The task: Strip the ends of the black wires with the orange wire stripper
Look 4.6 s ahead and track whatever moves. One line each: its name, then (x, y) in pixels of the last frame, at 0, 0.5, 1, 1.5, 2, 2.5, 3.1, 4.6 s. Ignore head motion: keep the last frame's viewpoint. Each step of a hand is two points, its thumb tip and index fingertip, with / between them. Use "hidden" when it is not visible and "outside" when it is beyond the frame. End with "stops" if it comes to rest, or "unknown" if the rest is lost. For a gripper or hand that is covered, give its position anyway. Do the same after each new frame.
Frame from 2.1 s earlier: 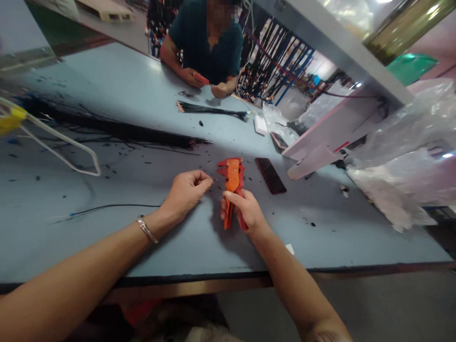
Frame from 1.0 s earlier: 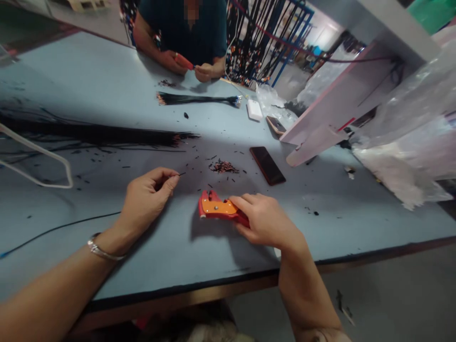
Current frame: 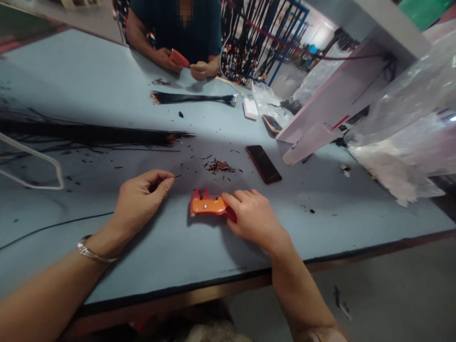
orange and red wire stripper: (217, 206) (228, 195) (226, 192) (237, 191) (230, 199) (207, 204) (208, 199) (212, 197)
single black wire with blue tip: (82, 219) (83, 217) (81, 218) (81, 217) (80, 217) (80, 217) (83, 218) (93, 209)
right hand: (232, 212)/(226, 197) (228, 207)/(230, 191) (224, 205)/(230, 188) (239, 201)/(240, 187) (235, 207)/(233, 190) (216, 211)/(215, 194) (214, 215)/(196, 210) (217, 220)/(197, 201)

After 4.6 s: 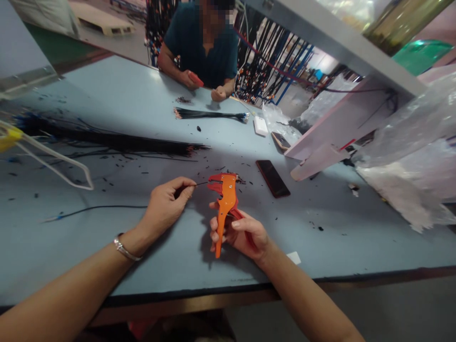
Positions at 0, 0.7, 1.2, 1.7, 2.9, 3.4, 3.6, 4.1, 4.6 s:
single black wire with blue tip: (128, 206) (127, 205) (129, 205) (131, 204) (136, 206) stops
left hand: (194, 188)/(196, 190) (193, 188)/(194, 192) (195, 190)/(195, 194) (195, 190)/(196, 193) (200, 194)/(199, 199) (199, 194)/(198, 199) (199, 194)/(198, 199) (201, 196)/(202, 199) (203, 197)/(200, 204)
right hand: (233, 226)/(214, 207) (232, 227)/(223, 209) (232, 225)/(224, 208) (229, 229)/(224, 215) (231, 238)/(217, 216) (232, 238)/(217, 216) (233, 237)/(218, 216) (234, 240)/(218, 220) (233, 241)/(218, 223)

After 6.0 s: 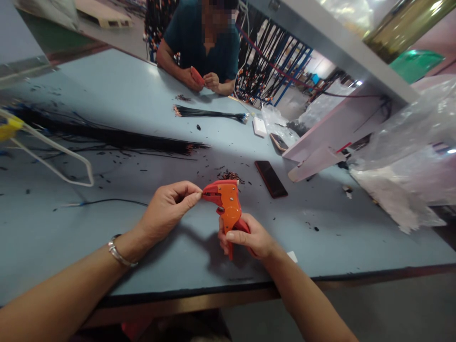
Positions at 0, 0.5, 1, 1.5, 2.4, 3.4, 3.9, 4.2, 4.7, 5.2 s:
orange and red wire stripper: (231, 212) (230, 213) (229, 213) (228, 213) (230, 204) (237, 195) (214, 214) (214, 212) (227, 199) (221, 199)
single black wire with blue tip: (138, 202) (139, 202) (139, 202) (140, 203) (142, 202) (133, 204) (139, 207) (141, 207) (130, 206) (127, 210)
right hand: (226, 237)/(224, 232) (224, 237)/(224, 234) (220, 237)/(224, 238) (220, 234)/(225, 240) (225, 223)/(229, 228) (232, 219)/(224, 204) (222, 220)/(217, 198) (224, 218)/(220, 197) (223, 228)/(213, 209) (219, 232)/(208, 210)

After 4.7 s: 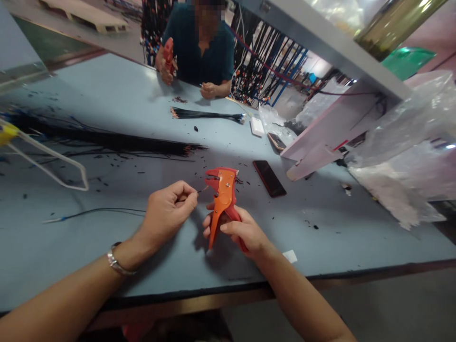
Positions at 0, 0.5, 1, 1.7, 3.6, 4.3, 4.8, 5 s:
orange and red wire stripper: (224, 199) (219, 200) (216, 202) (216, 202) (244, 190) (229, 205) stops
single black wire with blue tip: (127, 209) (124, 214) (128, 213) (135, 213) hidden (123, 216) (125, 214) (129, 212)
left hand: (197, 196)/(194, 203) (197, 201)/(195, 208) (199, 203)/(197, 212) (205, 201)/(200, 210) unknown
right hand: (221, 229)/(211, 210) (217, 233)/(206, 212) (216, 235)/(205, 218) (212, 226)/(209, 220) (244, 209)/(232, 200) (233, 228)/(219, 220) stops

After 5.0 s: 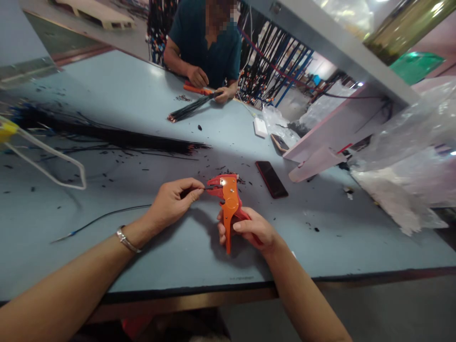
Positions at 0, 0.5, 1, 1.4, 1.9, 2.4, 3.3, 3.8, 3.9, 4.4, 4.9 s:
orange and red wire stripper: (231, 203) (231, 203) (230, 205) (229, 207) (230, 207) (230, 207) (228, 208) (227, 209) (227, 209) (227, 205) (240, 197)
left hand: (204, 190)/(203, 193) (202, 187)/(201, 191) (204, 189)/(201, 195) (204, 191)/(201, 197) (203, 192)/(201, 198) (202, 192)/(201, 197) (201, 191)/(199, 198) (200, 191)/(198, 199) (201, 191)/(198, 199) (201, 189)/(198, 197) (196, 186)/(193, 193)
right hand: (234, 228)/(221, 219) (232, 229)/(220, 221) (232, 229)/(220, 221) (229, 229)/(220, 223) (228, 229)/(224, 227) (227, 228)/(223, 227) (223, 226)/(223, 230) (220, 225)/(223, 233) (219, 225)/(223, 233) (219, 221)/(223, 229) (233, 209)/(231, 212)

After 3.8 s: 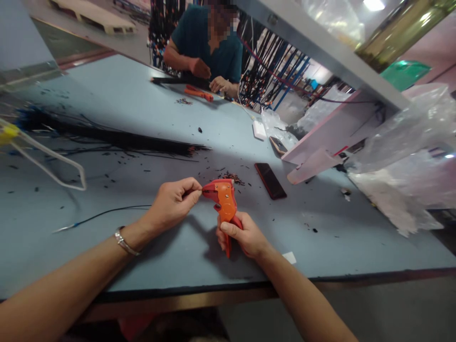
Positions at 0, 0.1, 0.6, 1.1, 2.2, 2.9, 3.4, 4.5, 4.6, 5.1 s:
orange and red wire stripper: (227, 209) (227, 209) (227, 206) (240, 198) (226, 205) (226, 198) (218, 200) (211, 205) (212, 204) (212, 200)
single black wire with blue tip: (133, 206) (133, 206) (136, 205) (128, 205) (134, 209) (130, 211) (130, 215) (138, 215) stops
left hand: (201, 192)/(198, 199) (202, 191)/(198, 199) (201, 190)/(198, 197) (197, 187)/(194, 193) (204, 190)/(201, 198) (201, 192)/(198, 199) (200, 197)/(198, 204) (209, 202)/(210, 203) (209, 203)/(211, 204) (214, 199)/(203, 207)
right hand: (220, 225)/(223, 233) (219, 225)/(223, 233) (219, 221)/(223, 229) (233, 209)/(231, 212) (229, 216)/(226, 197) (221, 226)/(212, 210) (213, 229)/(207, 213) (220, 217)/(216, 194) (220, 217)/(217, 195) (221, 216)/(219, 208)

